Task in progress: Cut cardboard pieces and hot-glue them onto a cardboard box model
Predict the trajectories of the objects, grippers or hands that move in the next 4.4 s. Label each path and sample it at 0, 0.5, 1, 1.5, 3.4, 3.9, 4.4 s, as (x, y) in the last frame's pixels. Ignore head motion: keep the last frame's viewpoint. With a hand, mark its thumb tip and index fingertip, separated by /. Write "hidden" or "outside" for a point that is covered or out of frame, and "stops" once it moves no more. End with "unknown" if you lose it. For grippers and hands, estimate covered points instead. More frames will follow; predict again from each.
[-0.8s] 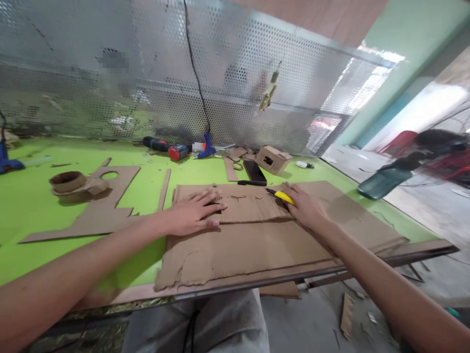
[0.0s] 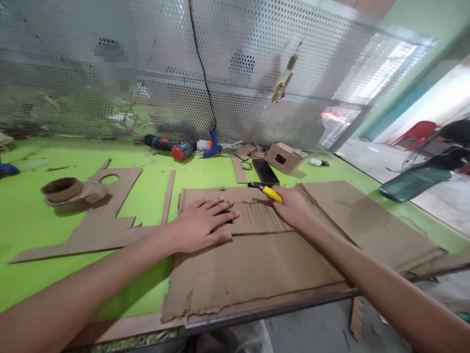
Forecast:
yellow utility knife: (273, 194) (270, 198) (271, 196) (271, 197) (309, 195) stops
creased cardboard strip with round hole: (257, 217) (257, 220) (258, 218) (256, 219) (266, 213) (261, 215) (256, 216)
right hand: (272, 199)/(267, 198) (273, 203)/(263, 197) (268, 198)/(266, 196) (264, 199)/(264, 194) (303, 195)/(305, 194) (267, 151)/(262, 144) (263, 171)/(257, 168)

